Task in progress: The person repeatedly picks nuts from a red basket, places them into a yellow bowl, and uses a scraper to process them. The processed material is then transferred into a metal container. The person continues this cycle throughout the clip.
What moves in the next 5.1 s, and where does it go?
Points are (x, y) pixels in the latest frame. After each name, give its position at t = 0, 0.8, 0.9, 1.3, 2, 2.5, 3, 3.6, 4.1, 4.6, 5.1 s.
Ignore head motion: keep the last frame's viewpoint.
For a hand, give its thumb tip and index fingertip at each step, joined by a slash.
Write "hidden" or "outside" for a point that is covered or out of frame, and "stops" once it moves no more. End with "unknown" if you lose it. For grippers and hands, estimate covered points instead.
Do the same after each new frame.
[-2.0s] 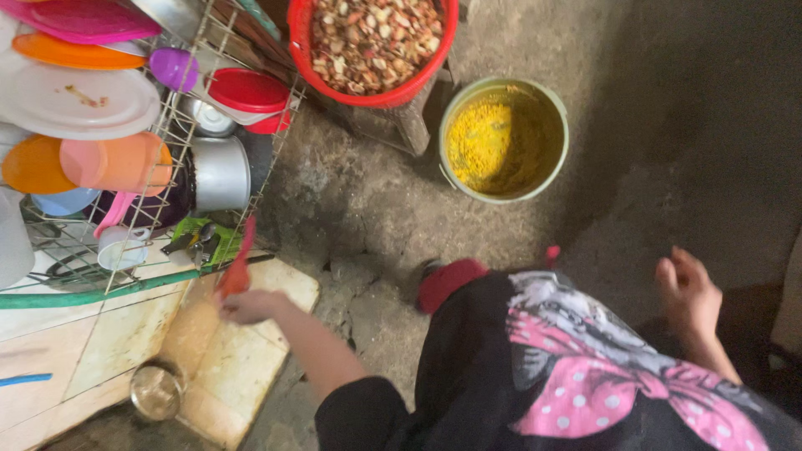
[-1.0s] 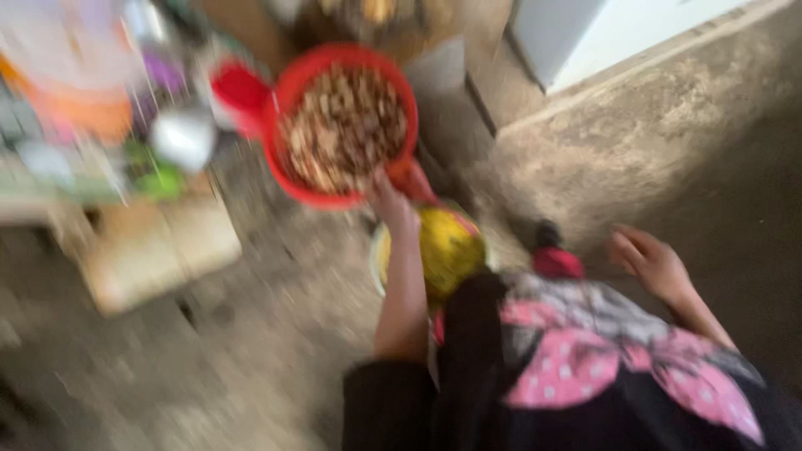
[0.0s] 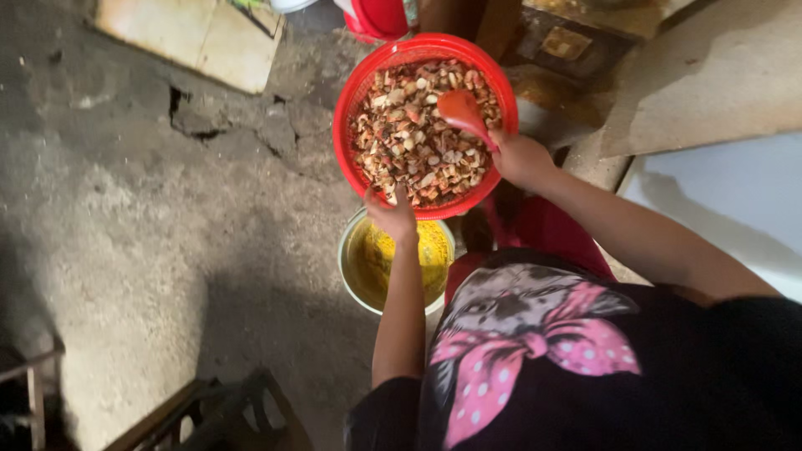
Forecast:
red plastic scoop: (462, 113) (427, 87) stops
handful of sliced nuts: hidden hidden hidden hidden (425, 145) (426, 140) (416, 113) (398, 97) outside outside outside
left hand: (400, 188)/(368, 191) (381, 84)/(351, 77) (376, 115)/(347, 113) (374, 174)/(344, 175) (428, 182)/(378, 130) (434, 143)/(416, 115) (426, 132)/(406, 95) (414, 109)/(387, 82) outside outside outside
right hand: (496, 156)/(494, 142) (536, 74)/(528, 76) (534, 71)/(530, 71) (541, 51)/(535, 61) (447, 161)/(439, 106) (434, 156)/(427, 122) (420, 113)/(413, 98) (396, 62)/(391, 76) outside outside outside

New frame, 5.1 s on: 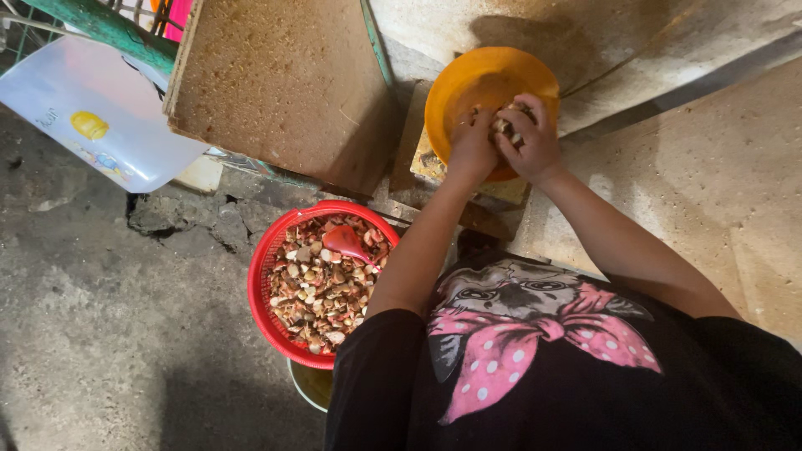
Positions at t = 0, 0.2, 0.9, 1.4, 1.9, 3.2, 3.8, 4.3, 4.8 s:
handful of sliced nuts: (504, 128) (501, 131) (506, 134) (508, 137) (502, 144) (502, 149) (496, 145) (498, 138) (500, 129)
left hand: (493, 138)/(494, 108) (495, 143)/(489, 116) (485, 154)/(496, 122) (485, 160)/(496, 127) (480, 162)/(492, 136) (479, 160)/(479, 136) (471, 157)/(475, 129) (483, 148)/(484, 112) (479, 155)/(489, 130)
right hand: (499, 135)/(503, 114) (498, 145)/(499, 121) (510, 159)/(506, 134) (512, 163)/(508, 135) (511, 164)/(505, 147) (510, 161)/(501, 135) (504, 158)/(503, 129) (510, 159)/(505, 125) (510, 139)/(507, 119)

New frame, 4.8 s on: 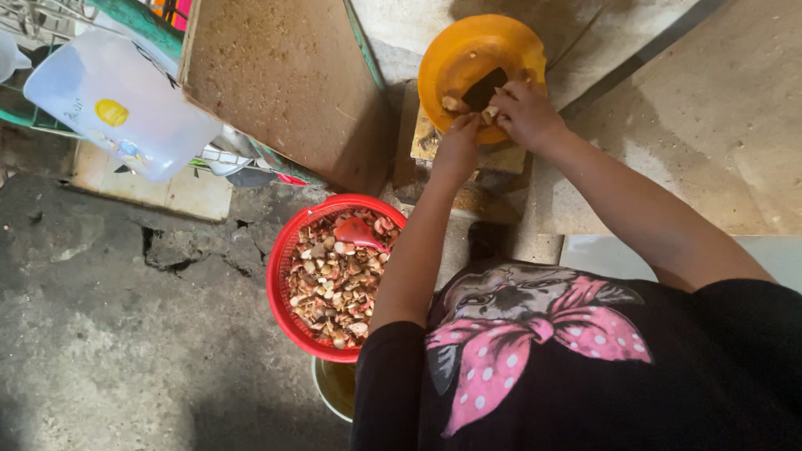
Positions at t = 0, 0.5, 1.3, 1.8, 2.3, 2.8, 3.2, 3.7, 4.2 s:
handful of sliced nuts: (487, 113) (484, 115) (485, 111) (475, 115) (471, 116) (462, 114) (455, 110) (477, 110) (500, 110)
left hand: (471, 142)/(477, 116) (471, 152)/(469, 120) (458, 153)/(467, 137) (459, 156)/(465, 139) (459, 155)/(467, 142) (459, 156)/(470, 143) (460, 163)/(469, 144) stops
right hand: (499, 121)/(493, 102) (504, 127)/(485, 102) (506, 123)/(502, 91) (491, 128)/(484, 85) (491, 126)/(493, 107) (482, 112)/(475, 100) (476, 117)/(477, 116) (451, 121)/(447, 111) (504, 86)/(505, 87)

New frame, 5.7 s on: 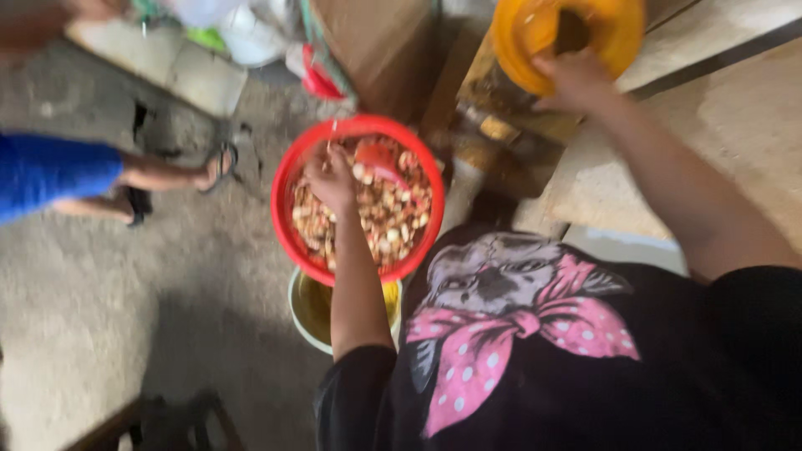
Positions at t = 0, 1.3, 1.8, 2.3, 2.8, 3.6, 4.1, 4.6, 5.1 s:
handful of sliced nuts: hidden (350, 191) (355, 197) (349, 190) (356, 171) (564, 53) (560, 63) (550, 62) (548, 56)
left hand: (333, 149)/(324, 146) (369, 211)/(330, 176) (372, 219)/(337, 186) (366, 204)/(332, 177) (366, 183)/(341, 157) (572, 60)/(577, 15) (565, 82)/(565, 24) (551, 87)/(547, 32) (545, 78)/(544, 27)
right hand: (537, 108)/(534, 57) (367, 197)/(332, 178) (363, 214)/(341, 185) (344, 190)/(336, 170) (347, 151)/(346, 154) (574, 21)/(579, 20) (564, 68)/(573, 50) (560, 85)/(562, 58) (562, 75)/(562, 47)

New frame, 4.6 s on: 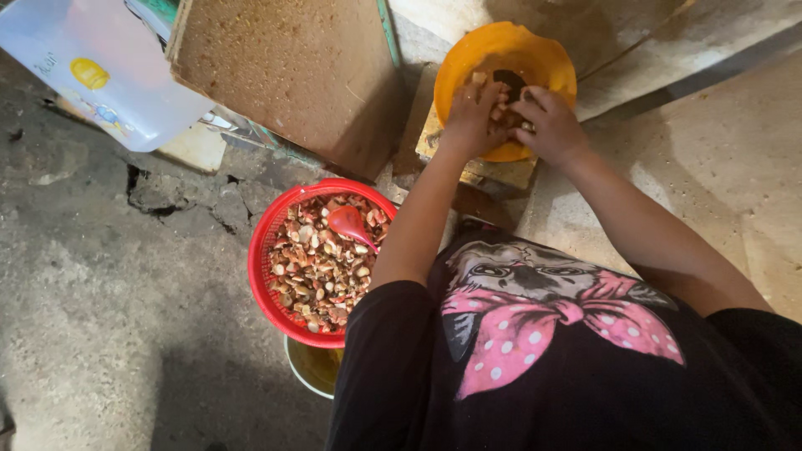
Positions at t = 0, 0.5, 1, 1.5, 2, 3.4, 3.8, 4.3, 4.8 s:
handful of sliced nuts: (506, 110) (502, 103) (499, 101) (492, 90) (488, 86) (482, 86) (481, 82) (488, 70) (486, 75)
left hand: (510, 134)/(499, 82) (503, 125)/(496, 76) (496, 126)/(494, 70) (482, 119)/(490, 81) (477, 120)/(477, 69) (479, 122)/(473, 92) (467, 124)/(470, 86) (472, 109)/(474, 76) (471, 115)/(469, 86)
right hand: (517, 134)/(515, 108) (520, 122)/(516, 95) (520, 124)/(527, 96) (509, 124)/(514, 91) (495, 125)/(517, 85) (498, 128)/(513, 96) (504, 112)/(512, 96) (498, 118)/(512, 85) (488, 123)/(495, 99)

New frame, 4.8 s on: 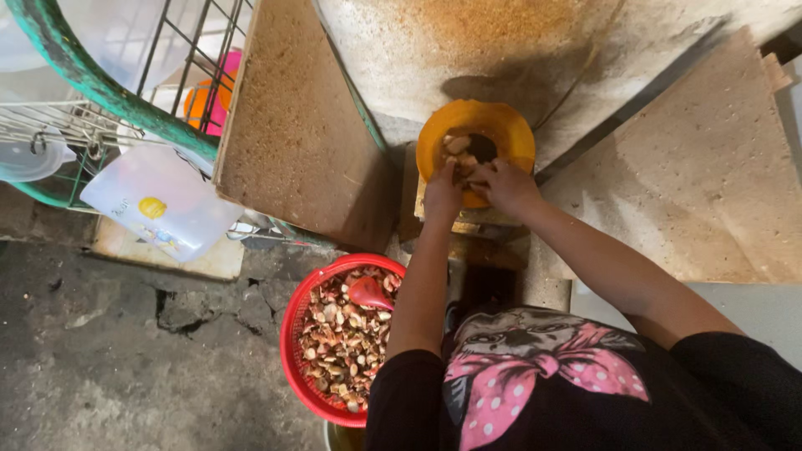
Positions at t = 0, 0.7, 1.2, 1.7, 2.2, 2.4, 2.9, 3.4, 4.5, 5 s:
handful of sliced nuts: (462, 160) (458, 159) (446, 145) (446, 145) (446, 145) (446, 145) (446, 145) (465, 138) hidden hidden
left hand: (459, 184)/(451, 159) (458, 185)/(453, 162) (393, 167)/(391, 161) (257, 297)/(244, 308) (266, 295)/(236, 308) (286, 280)/(246, 291) (404, 194)/(344, 161) (468, 176)/(443, 115) (402, 192)/(390, 180) (352, 347)/(304, 364)
right hand: (476, 189)/(477, 168) (490, 190)/(480, 171) (486, 177)/(479, 166) (494, 165)/(486, 149) (497, 163)/(490, 151) (473, 174)/(470, 167) (480, 152)/(483, 143) (478, 176)/(481, 144) (467, 170)/(468, 141) (409, 260)/(399, 231)

